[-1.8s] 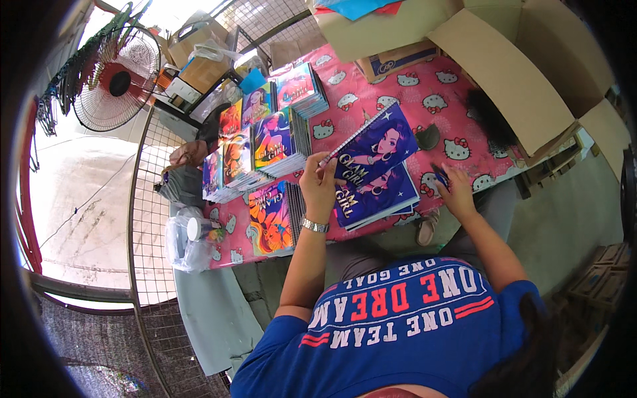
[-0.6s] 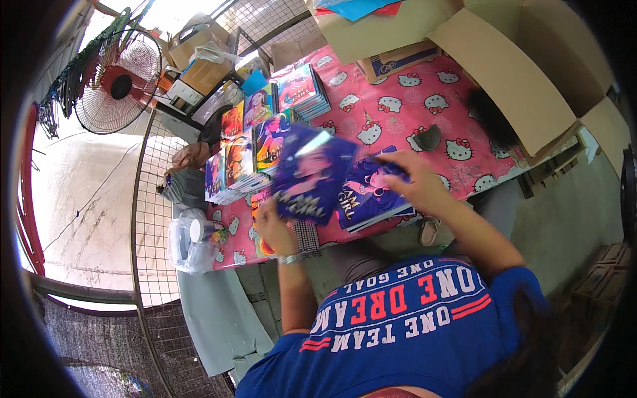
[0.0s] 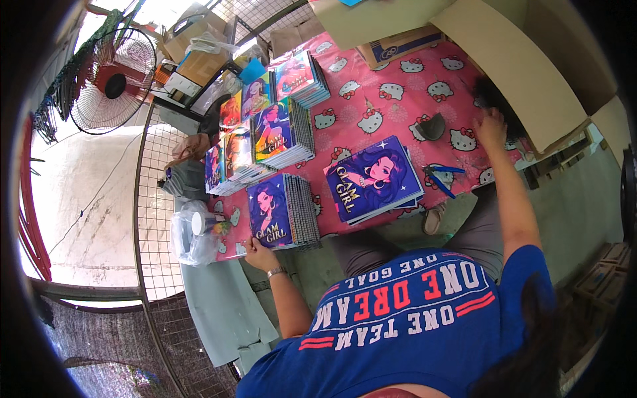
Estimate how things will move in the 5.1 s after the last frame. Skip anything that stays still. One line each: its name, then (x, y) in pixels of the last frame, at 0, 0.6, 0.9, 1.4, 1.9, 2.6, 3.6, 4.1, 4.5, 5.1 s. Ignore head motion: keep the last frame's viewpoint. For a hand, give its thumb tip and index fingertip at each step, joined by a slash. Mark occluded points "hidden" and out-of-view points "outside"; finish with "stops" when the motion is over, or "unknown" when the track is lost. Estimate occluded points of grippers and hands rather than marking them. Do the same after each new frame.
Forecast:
purple Glam Girl notebook: (373, 180) (385, 177) (378, 170) (381, 169) (383, 164) (371, 168) (371, 167) (364, 166) (369, 168) (374, 167)
dark green rubber pad: (431, 127) (431, 127) (431, 127) (431, 127) (431, 127) (431, 127) (400, 162) (410, 163) (390, 152) (386, 153)
black spiral binding coil: hidden hidden hidden (448, 152) (433, 165) (426, 178) (421, 192) (432, 184) (403, 172) (395, 170)
left hand: (252, 238)/(249, 236) (372, 148)/(370, 138) (358, 144)/(356, 136) (374, 164)/(370, 154) (378, 156)/(373, 147) (387, 173)/(389, 162) (385, 183)/(374, 162) (391, 185)/(374, 164) (369, 174)/(357, 159) (369, 172)/(357, 157)
right hand: (475, 122)/(482, 111) (480, 91)/(481, 86) (446, 118)/(440, 118) (414, 155)/(406, 145) (414, 155)/(402, 146) (406, 136)/(402, 128) (404, 177)/(387, 167) (398, 171)/(386, 168) (380, 158)/(372, 152) (378, 158)/(372, 155)

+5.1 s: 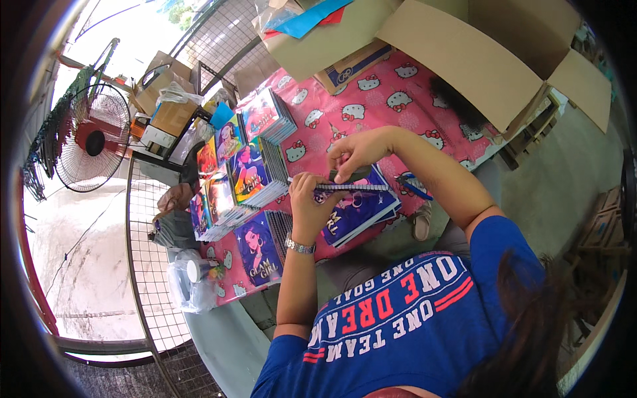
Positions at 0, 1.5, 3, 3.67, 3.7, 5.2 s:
purple Glam Girl notebook: (338, 189) (327, 160) (258, 247) stops
purple Glam Girl notebook: (356, 209) (356, 209) (356, 209) (356, 209) (356, 209) (322, 186)
dark green rubber pad: (348, 173) (389, 152) stops
black spiral binding coil: (363, 187) (316, 145) hidden hidden hidden hidden
left hand: (340, 194)/(325, 183) (297, 183)/(295, 179) (249, 224)/(246, 213) (261, 210)/(253, 202) (280, 199)/(273, 191) (356, 180)/(353, 169)
right hand: (343, 180)/(339, 178) (411, 184)/(413, 160) (415, 190)/(407, 172) (427, 113)/(422, 97) (416, 112)/(413, 96) (373, 178)/(361, 164)

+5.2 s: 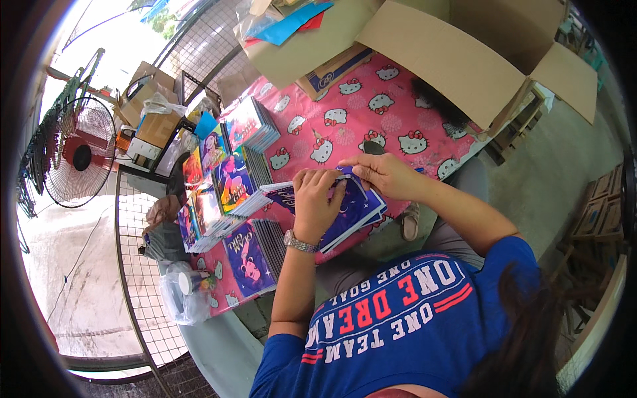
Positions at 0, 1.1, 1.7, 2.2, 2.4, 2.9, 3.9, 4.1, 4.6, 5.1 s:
purple Glam Girl notebook: (309, 193) (328, 197) (325, 193) (321, 195) (323, 193) (327, 189) (337, 195) (333, 189) (321, 166) (326, 167)
blue-handled pliers: (401, 184) (401, 184) (401, 184) (401, 184) (401, 184) (401, 184) (401, 184) (401, 184) (399, 183) (305, 204)
dark green rubber pad: (373, 148) (365, 186) (362, 185) (347, 178) (339, 177) (330, 178) (310, 169) (352, 142) (383, 144) (383, 144)
black spiral binding coil: (383, 169) (384, 208) (376, 202) (377, 198) (372, 194) (368, 186) (338, 182) (329, 169) (310, 150) (314, 156)
left hand: (342, 185)/(338, 174) (356, 210)/(342, 198) (361, 208)/(338, 190) (343, 203)/(324, 187) (339, 202)/(320, 188) (333, 196)/(317, 183) (307, 192)/(299, 183) (301, 185)/(296, 176) (292, 182)/(289, 177) (298, 191)/(295, 185)
right hand: (358, 183)/(345, 169) (373, 201)/(346, 190) (378, 202)/(346, 194) (363, 189)/(338, 179) (357, 187)/(332, 179) (353, 180)/(324, 177) (321, 168)/(301, 170) (357, 155)/(355, 146) (398, 198)/(397, 175) (325, 215)/(311, 189)

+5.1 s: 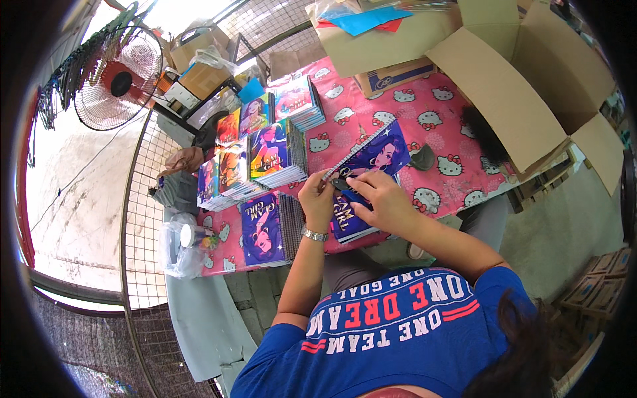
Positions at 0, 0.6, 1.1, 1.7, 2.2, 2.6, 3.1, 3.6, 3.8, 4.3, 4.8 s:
purple Glam Girl notebook: (371, 161) (256, 228) (258, 229) stops
purple Glam Girl notebook: (353, 214) (353, 214) (353, 214) (367, 201) (364, 195) (356, 199) (346, 190) (348, 189) (349, 190) stops
blue-handled pliers: (345, 189) (418, 199) (428, 200) stops
dark green rubber pad: (422, 158) (422, 158) (422, 158) (422, 158) (422, 158) (422, 158) (422, 158) (422, 158) (422, 158) (416, 158) (403, 184)
black spiral binding coil: (358, 148) (279, 226) (278, 228) hidden hidden hidden hidden hidden hidden hidden hidden
black spiral binding coil: hidden hidden hidden hidden hidden hidden (424, 188) (419, 190) (421, 191) (412, 203) (405, 206)
left hand: (333, 177)/(331, 170) (234, 252)/(231, 248) (241, 254)/(234, 250) (363, 178)/(360, 169) (351, 171)/(346, 161) (365, 188)/(375, 169) (367, 187)/(375, 179) (373, 189)/(376, 178) (374, 190)/(383, 177) (366, 198)/(362, 186) (376, 204)/(367, 191)
right hand: (354, 207)/(349, 178) (421, 204)/(423, 188) (474, 143)/(478, 137) (466, 133)/(463, 122) (422, 171)/(415, 159) (404, 205)/(406, 174) (402, 184)/(392, 173) (398, 190)/(393, 181) (401, 186)/(397, 175) (411, 161)/(413, 148) (401, 195)/(385, 184)

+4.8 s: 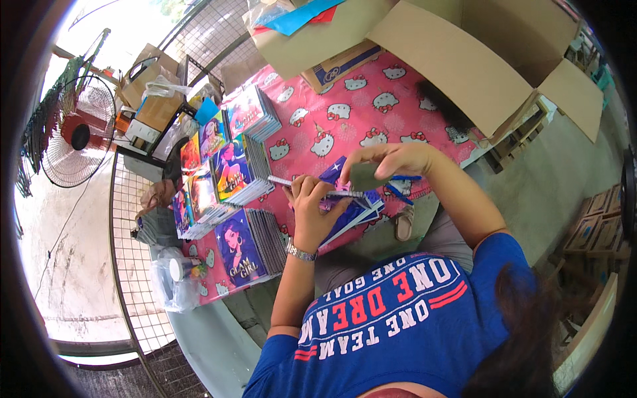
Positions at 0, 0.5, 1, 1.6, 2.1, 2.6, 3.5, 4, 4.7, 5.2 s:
purple Glam Girl notebook: (316, 190) (318, 193) (327, 197) (334, 197) (337, 192) (338, 188) (323, 158) (233, 232) (238, 250) (238, 248)
blue-handled pliers: (399, 186) (399, 186) (399, 186) (399, 186) (399, 186) (399, 186) (305, 197) (382, 180) (406, 178) (406, 178)
dark green rubber pad: (365, 176) (342, 176) (353, 174) (332, 167) (313, 176) (340, 163) (381, 146) stops
black spiral binding coil: (373, 197) (373, 191) (377, 195) (366, 184) (342, 185) (338, 176) (311, 149) (246, 229) hidden hidden
left hand: (344, 200)/(331, 190) (319, 198)/(310, 185) (329, 199)/(320, 188) (313, 197)/(299, 189) (316, 192)/(305, 182) (307, 189)/(298, 181) (297, 187)/(294, 180) (222, 220)/(220, 211) (241, 246)/(223, 237) (248, 213)/(236, 206)
right hand: (366, 187)/(348, 179) (355, 183)/(335, 178) (352, 182)/(332, 177) (332, 181)/(316, 179) (321, 177)/(307, 178) (333, 159)/(333, 150) (323, 212)/(313, 182) (391, 198)/(380, 178) (432, 113)/(435, 104) (438, 101)/(438, 98)

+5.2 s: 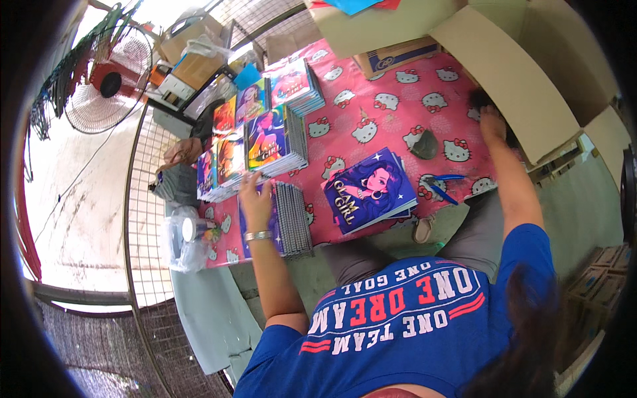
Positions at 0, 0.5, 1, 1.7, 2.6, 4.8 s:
purple Glam Girl notebook: (368, 191) (387, 185) (428, 174) (402, 157) (407, 166) (449, 176)
dark green rubber pad: (425, 145) (425, 145) (425, 145) hidden (419, 139) (382, 162)
black spiral binding coil: hidden hidden (455, 148) (431, 158) (410, 184) (415, 183)
left hand: (277, 185)/(267, 175) (365, 166)/(360, 157) (349, 169)/(352, 160) (370, 155)/(368, 145) (368, 170)/(365, 160) (362, 175)/(358, 162)
right hand: (485, 115)/(486, 112) (488, 112)/(488, 108) (427, 141)/(418, 134) (408, 152)/(402, 145) (410, 146)/(415, 126) (382, 167)/(371, 160)

